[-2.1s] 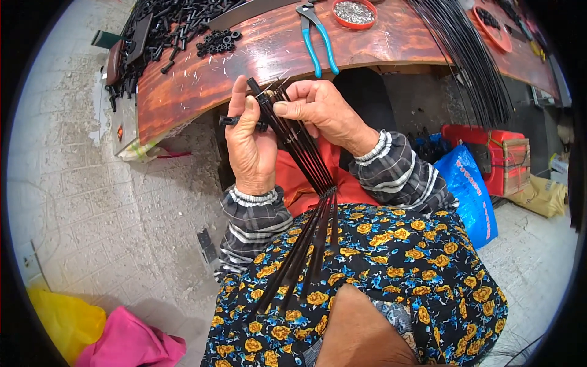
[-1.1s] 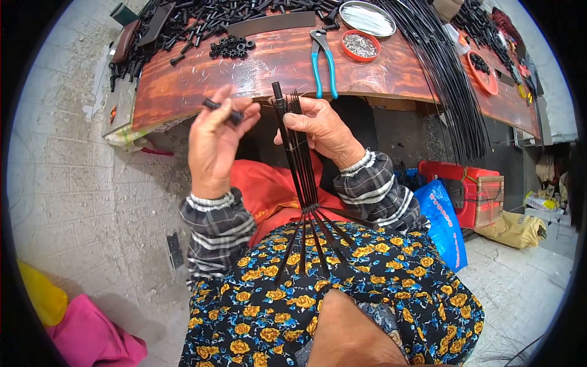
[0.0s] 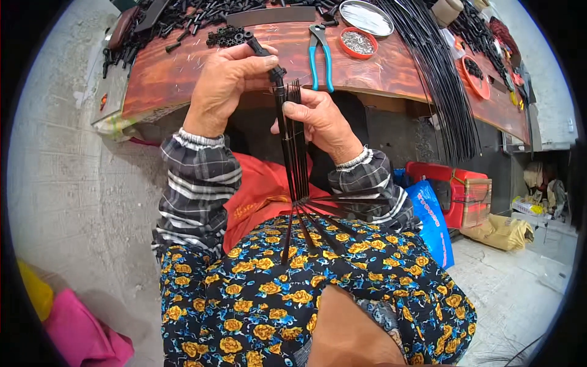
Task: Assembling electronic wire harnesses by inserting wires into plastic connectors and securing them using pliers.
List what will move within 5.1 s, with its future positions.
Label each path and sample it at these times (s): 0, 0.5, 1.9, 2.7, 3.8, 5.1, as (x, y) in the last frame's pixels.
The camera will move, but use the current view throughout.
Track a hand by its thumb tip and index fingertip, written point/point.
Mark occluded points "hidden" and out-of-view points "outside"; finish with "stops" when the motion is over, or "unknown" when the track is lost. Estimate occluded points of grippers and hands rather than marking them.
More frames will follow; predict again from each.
black umbrella rib and shaft bundle: (295, 165) (298, 172) (302, 176) (301, 174) (302, 172) (314, 180)
black plastic top cap: (264, 56) (275, 62) (279, 71) (278, 70) (267, 73) (271, 64)
left hand: (269, 56)/(277, 51) (278, 62)/(284, 53) (280, 99)/(292, 63) (281, 96)/(292, 61) (264, 107)/(275, 64) (309, 228)/(316, 106)
right hand: (286, 104)/(278, 105) (289, 104)/(280, 108) (290, 104)/(281, 107) (290, 103)/(281, 107) (278, 110)/(266, 107) (278, 107)/(269, 97)

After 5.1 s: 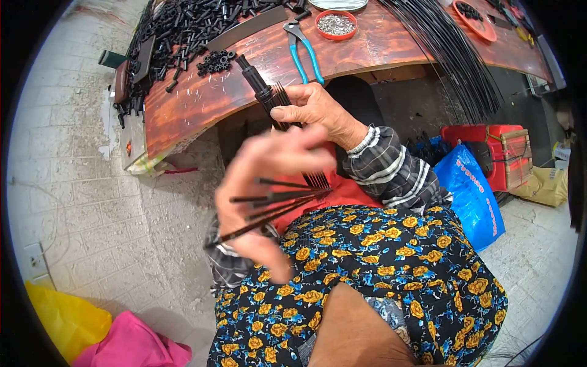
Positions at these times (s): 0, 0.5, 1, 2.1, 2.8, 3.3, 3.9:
black umbrella rib and shaft bundle: (314, 180) (266, 142) (268, 148) (268, 146) (266, 144) (261, 148) (247, 148)
black plastic top cap: (254, 79) (224, 87) (220, 89) (222, 88) (218, 86) (209, 95) (195, 104)
left hand: (286, 233)/(272, 119) (237, 95)/(233, 90) (228, 101)/(221, 98) (234, 100)/(231, 94) (221, 98)/(224, 88) (206, 109)/(219, 94) (191, 122)/(209, 107)
right hand: (274, 116)/(265, 108) (242, 115)/(231, 96) (250, 118)/(257, 116) (247, 113)/(258, 122) (246, 110)/(260, 116) (236, 120)/(244, 119) (222, 130)/(245, 130)

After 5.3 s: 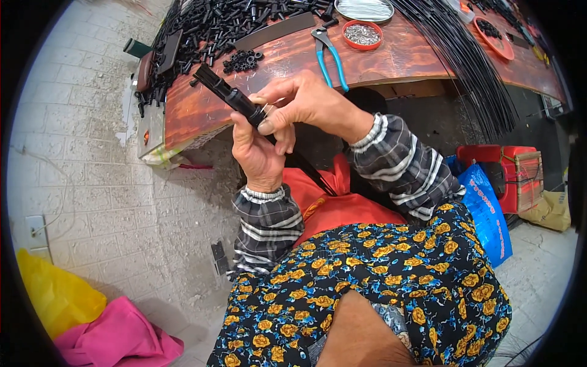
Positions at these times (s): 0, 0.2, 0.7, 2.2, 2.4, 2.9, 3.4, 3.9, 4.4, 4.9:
black umbrella rib and shaft bundle: (271, 138) (267, 139) (260, 143) (254, 135) (256, 135) (271, 129) (275, 126) (277, 126) (286, 123) (291, 121)
black plastic top cap: (238, 100) (233, 100) (227, 108) (224, 107) (225, 104) (240, 94) (248, 89) (253, 94) (268, 92) (275, 88)
blue-handled pliers: (327, 51) (327, 51) (327, 51) (325, 64) (315, 63) (301, 107) (305, 99) (325, 111) (339, 117) (346, 114)
left hand: (223, 119)/(264, 97) (223, 114)/(253, 91) (220, 121)/(254, 96) (202, 124)/(256, 96) (209, 113)/(261, 94) (219, 103)/(278, 90) (232, 97)/(285, 86) (285, 103)/(290, 92) (315, 118)/(307, 96) (321, 115)/(314, 94)
right hand: (266, 126)/(252, 108) (266, 124)/(263, 106) (264, 118)/(270, 131) (326, 69)/(338, 58) (321, 67)/(309, 69) (327, 119)/(309, 87) (329, 94)/(318, 74) (351, 142)/(337, 129) (364, 156)/(350, 149) (364, 149)/(358, 139)

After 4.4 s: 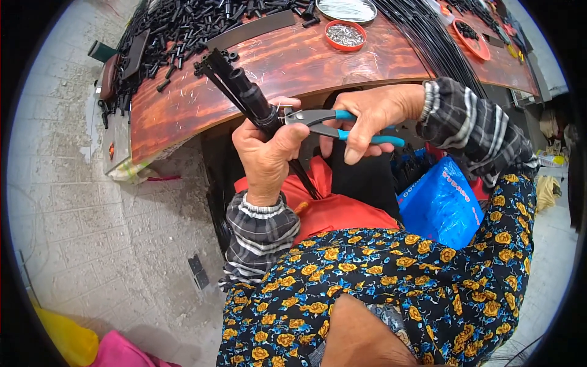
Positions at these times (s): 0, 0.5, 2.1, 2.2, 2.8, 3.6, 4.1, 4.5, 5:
black umbrella rib and shaft bundle: (273, 131) (278, 129) (280, 129) (280, 128) (273, 134) (259, 135) (263, 139) (259, 143) (254, 138)
black plastic top cap: (252, 96) (260, 92) (261, 90) (260, 90) (247, 94) (226, 97) (231, 98) (224, 101) (222, 102)
blue-handled pliers: (330, 123) (338, 121) (326, 106) (325, 106) (318, 105) (306, 111) (271, 77) (249, 100) (296, 106)
left hand: (307, 125)/(294, 101) (314, 123)/(302, 98) (222, 96)/(303, 101) (221, 96)/(302, 101) (222, 99)/(294, 96) (214, 119)/(246, 78) (217, 115)/(252, 83) (219, 109)/(249, 85) (216, 120)/(252, 85)
right hand: (357, 163)/(337, 155) (358, 156)/(345, 144) (357, 118)/(334, 90) (357, 119)/(336, 93) (350, 106)/(351, 94) (314, 123)/(328, 116) (262, 122)/(258, 113) (257, 126)/(258, 123) (326, 114)/(305, 89)

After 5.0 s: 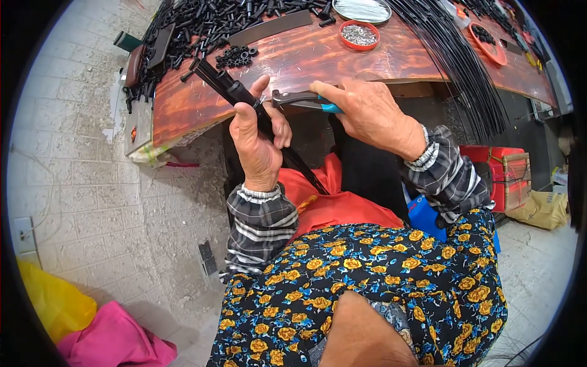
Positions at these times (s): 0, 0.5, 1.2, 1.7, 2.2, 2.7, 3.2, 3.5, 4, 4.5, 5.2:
black umbrella rib and shaft bundle: (266, 127) (269, 128) (263, 127) (274, 121) (276, 121) (277, 122) (299, 129) (283, 126) (277, 123) (279, 120) (279, 116)
black plastic top cap: (238, 93) (243, 91) (236, 93) (258, 94) (262, 93) (263, 92) (286, 97) (264, 90) (257, 88) (259, 85) (259, 83)
blue-handled pliers: (310, 101) (299, 90) (299, 99) (324, 104) (329, 102) (331, 93) (356, 126) (328, 107) (319, 100) (317, 98) (335, 13)
left hand: (231, 107)/(268, 79) (234, 103)/(271, 80) (233, 104)/(265, 86) (290, 110)/(290, 89) (301, 115)/(298, 92) (300, 109)/(299, 88) (271, 112)/(318, 97) (235, 94)/(304, 90) (229, 95)/(295, 85) (228, 94)/(288, 82) (233, 90)/(287, 82)
right hand: (339, 109)/(318, 85) (346, 91)/(308, 58) (325, 100)/(316, 84) (356, 123)/(340, 103) (368, 117)/(350, 99) (360, 102)/(352, 68) (400, 163)/(386, 158) (361, 126)/(343, 101) (348, 105)/(345, 86) (325, 112)/(337, 106) (356, 29)/(358, 24)

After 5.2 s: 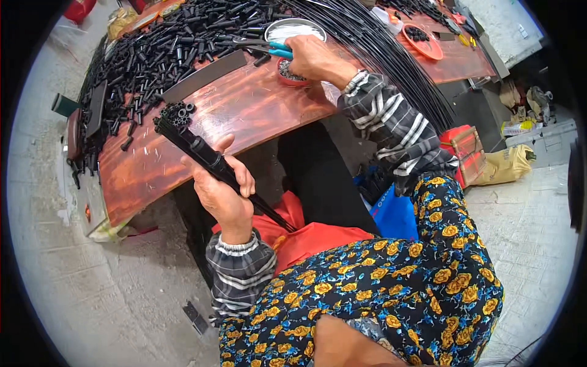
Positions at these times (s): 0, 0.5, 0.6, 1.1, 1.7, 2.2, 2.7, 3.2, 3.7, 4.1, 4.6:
black umbrella rib and shaft bundle: (231, 181) (226, 178) (226, 178) (230, 179) (235, 183) (238, 191) (236, 189) (236, 190) (236, 188) stops
blue-handled pliers: (266, 48) (260, 47) (270, 43) (289, 25) (315, 43) (270, 97) (258, 108) (279, 103) stops
tiny metal sleeve: hidden hidden hidden hidden (277, 103) (246, 164) (227, 158) (230, 160) stops
right hand: (289, 61)/(289, 55) (287, 64)/(285, 60) (290, 64)/(287, 60) (293, 60)/(293, 56) (286, 101)/(284, 92) (253, 167)/(249, 152) (236, 160)/(233, 154) (239, 162)/(236, 157) (239, 159)/(236, 155) stops

